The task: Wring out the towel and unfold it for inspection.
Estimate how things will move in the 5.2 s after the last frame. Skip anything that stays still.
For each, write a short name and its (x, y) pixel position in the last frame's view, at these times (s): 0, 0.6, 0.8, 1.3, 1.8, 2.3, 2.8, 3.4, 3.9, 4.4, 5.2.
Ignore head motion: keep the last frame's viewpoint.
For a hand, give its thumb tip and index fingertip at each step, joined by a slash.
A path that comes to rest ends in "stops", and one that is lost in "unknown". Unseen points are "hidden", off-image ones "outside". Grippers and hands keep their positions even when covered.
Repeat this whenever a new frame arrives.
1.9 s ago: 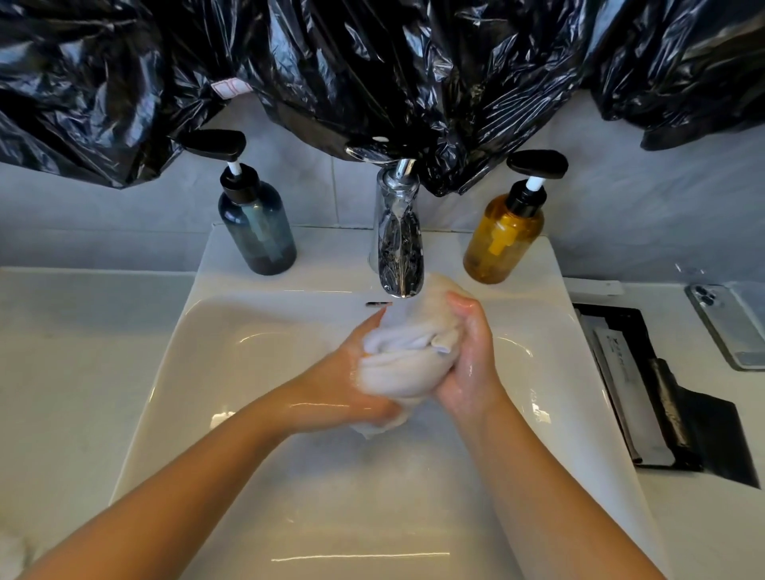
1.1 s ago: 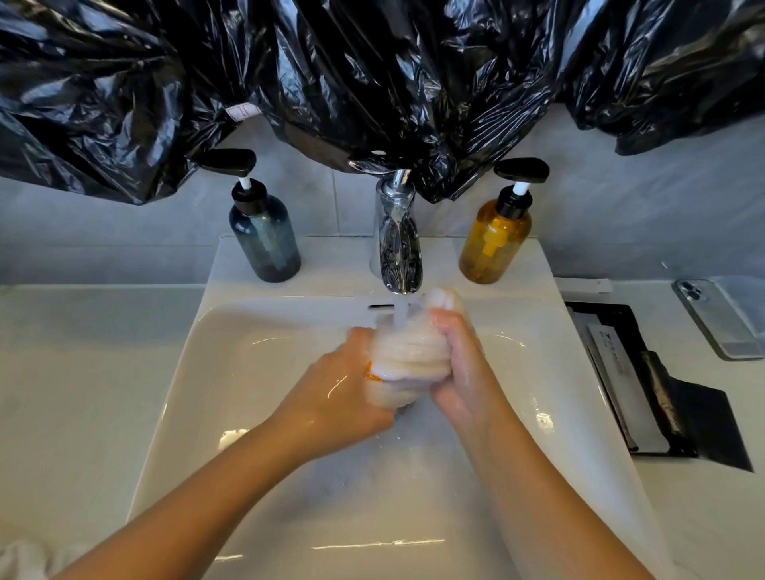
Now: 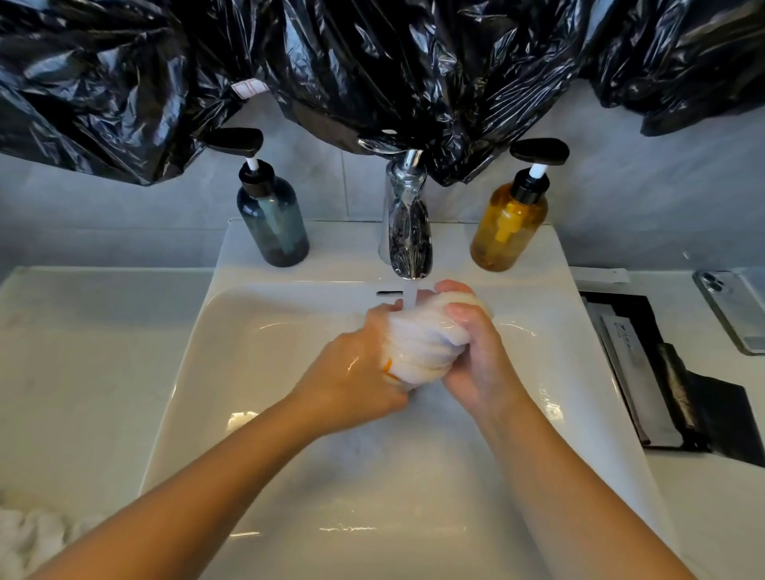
white towel with orange mark: (422, 341) (420, 324) (413, 332) (389, 351) (398, 357) (399, 351) (408, 357) (413, 349) (390, 346) (419, 348) (417, 362)
left hand: (414, 376)/(401, 303) (376, 300)/(389, 299) (379, 319)/(384, 323) (361, 328)/(395, 338) (408, 354)/(392, 319) (405, 344)/(389, 315) (389, 312)/(388, 291) (394, 306)/(398, 293) (358, 293)/(384, 299) (399, 313)/(388, 279) (421, 340)/(388, 286)
right hand: (441, 313)/(433, 291) (456, 285)/(442, 266) (444, 306)/(429, 299) (420, 283)/(404, 300) (409, 294)/(397, 308) (397, 338)/(401, 304) (427, 352)/(407, 321) (431, 347)/(406, 324) (396, 376)/(400, 300) (415, 381)/(420, 376) (425, 349)/(411, 321)

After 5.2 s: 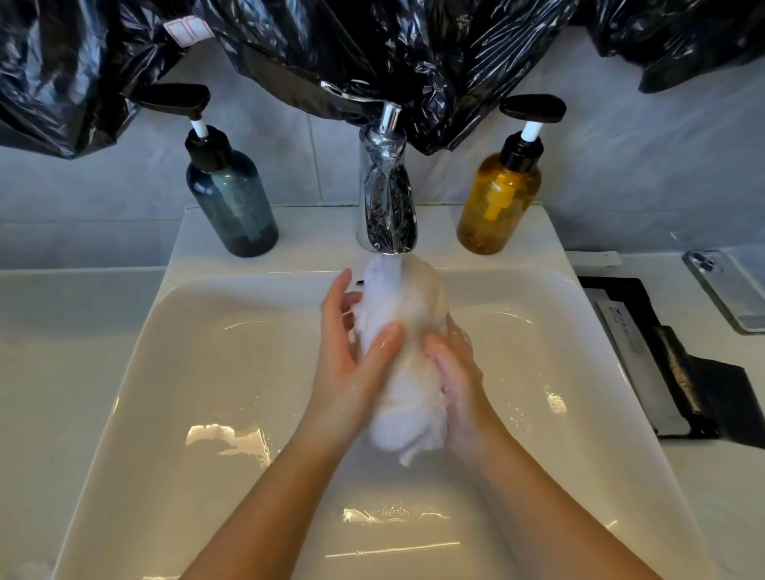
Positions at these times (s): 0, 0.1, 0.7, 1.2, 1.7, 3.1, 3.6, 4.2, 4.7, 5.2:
white towel with orange mark: (404, 355) (401, 357) (399, 373) (403, 342) (394, 326) (400, 347) (386, 339) stops
left hand: (408, 327)/(368, 271) (407, 328)/(385, 292) (389, 304)/(375, 262) (397, 308)/(360, 264) (398, 294)/(378, 267) (390, 419)/(403, 353) (381, 394)/(391, 329) (380, 426)/(397, 358) (366, 402)/(364, 359) (385, 411)/(386, 347)
right hand: (412, 340)/(396, 310) (410, 342)/(390, 318) (393, 345)/(380, 334) (409, 329)/(397, 302) (405, 312)/(405, 287) (426, 294)/(393, 285) (433, 252)/(380, 273) (401, 299)/(374, 278) (417, 293)/(382, 284) (396, 306)/(376, 288)

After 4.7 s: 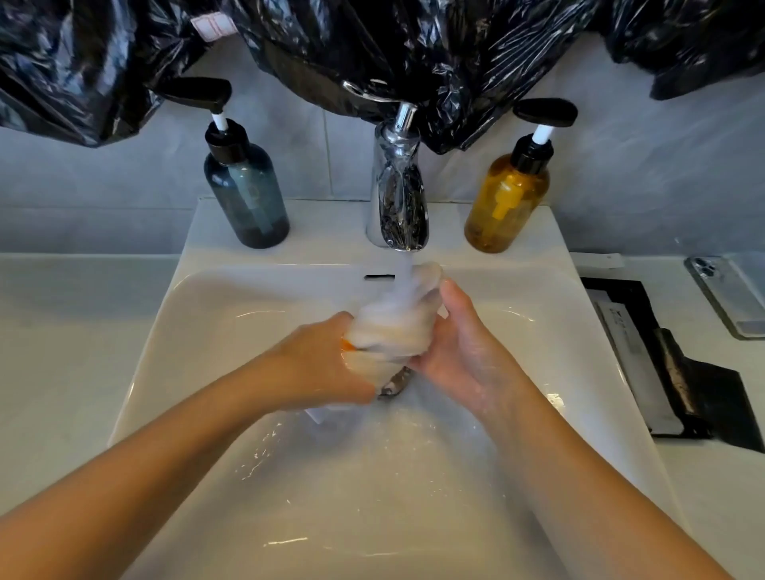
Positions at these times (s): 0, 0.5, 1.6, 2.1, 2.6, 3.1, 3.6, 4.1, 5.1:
left hand: (373, 392)/(371, 351) (391, 401)/(393, 340) (348, 322)/(374, 331) (381, 373)/(363, 324) (373, 295)/(396, 318) (403, 317)/(398, 289) (402, 324)/(388, 299) (359, 306)/(385, 314) (397, 312)/(401, 301)
right hand: (426, 289)/(390, 279) (405, 301)/(385, 283) (397, 285)/(375, 283) (427, 273)/(361, 301) (404, 304)/(408, 283) (405, 316)/(425, 277) (410, 332)/(432, 283) (406, 335)/(410, 297) (403, 337)/(406, 307)

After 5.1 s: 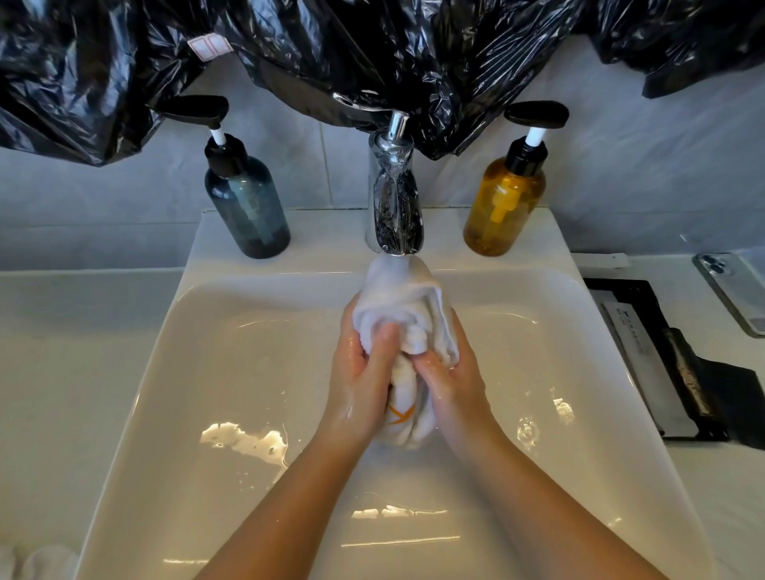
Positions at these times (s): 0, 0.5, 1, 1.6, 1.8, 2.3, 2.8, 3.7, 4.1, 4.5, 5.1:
white towel with orange mark: (404, 343) (392, 349) (385, 331) (390, 328) (385, 343) (389, 339) (391, 343) (388, 350) (406, 334) (388, 311) (390, 308)
left hand: (396, 316)/(401, 306) (368, 303)/(374, 283) (399, 320)/(367, 278) (408, 319)/(386, 295) (372, 312)/(372, 305) (365, 320)/(376, 318) (364, 314)/(387, 314) (352, 303)/(379, 310) (372, 300)/(377, 287) (404, 364)/(380, 294) (404, 375)/(380, 287)
right hand: (402, 342)/(405, 312) (409, 325)/(398, 291) (427, 310)/(398, 293) (403, 321)/(393, 306) (403, 326)/(389, 304) (400, 346)/(403, 304) (396, 345)/(412, 297) (418, 311)/(397, 314) (415, 313)/(411, 294) (436, 289)/(409, 277) (399, 273)/(379, 278)

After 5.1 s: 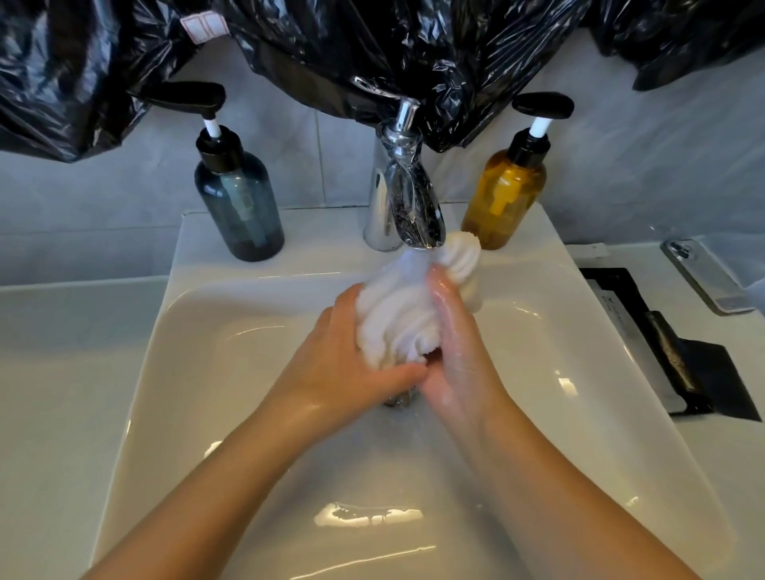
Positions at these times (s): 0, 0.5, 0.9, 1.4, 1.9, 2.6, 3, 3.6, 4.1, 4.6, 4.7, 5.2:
white towel with orange mark: (406, 306) (430, 316) (426, 350) (416, 337) (412, 346) (383, 348) (355, 345) (360, 346) (346, 339) (343, 346) (339, 349) (406, 347)
left hand: (429, 374)/(390, 285) (453, 394)/(418, 295) (430, 426)/(427, 382) (376, 389)/(377, 291) (408, 411)/(382, 334) (346, 323)/(376, 323) (349, 332)/(313, 326) (306, 309)/(327, 312) (312, 308)/(274, 268) (297, 325)/(318, 333) (299, 334)/(331, 339) (356, 333)/(367, 337)
right hand: (420, 268)/(389, 275) (448, 266)/(437, 275) (476, 300)/(422, 298) (454, 276)/(410, 288) (451, 284)/(420, 290) (383, 335)/(369, 313) (413, 287)/(355, 303) (379, 315)/(363, 304) (380, 283)/(378, 265) (347, 300)/(341, 299) (337, 304)/(333, 308) (429, 289)/(389, 309)

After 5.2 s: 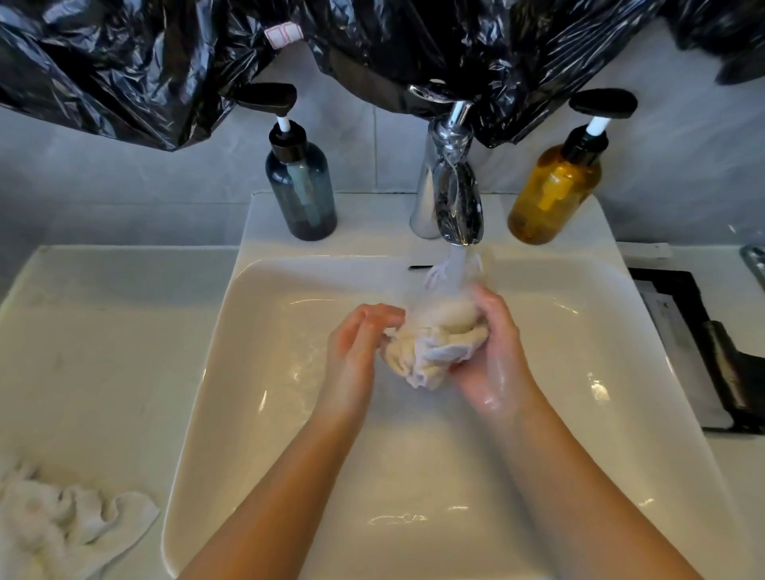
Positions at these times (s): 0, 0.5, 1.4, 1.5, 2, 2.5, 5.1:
white towel with orange mark: (438, 331) (447, 316) (442, 326) (443, 326) (460, 318) (441, 328) hidden
left hand: (393, 314)/(402, 319) (423, 297)/(434, 302) (399, 297)/(436, 320) (404, 301)/(438, 322) (462, 322)/(452, 302) (462, 325)/(420, 272) unknown
right hand: (464, 280)/(426, 295) (453, 302)/(468, 275) (458, 333)/(473, 298) (453, 335)/(472, 292) (454, 323)/(469, 286) (445, 298)/(449, 279) unknown

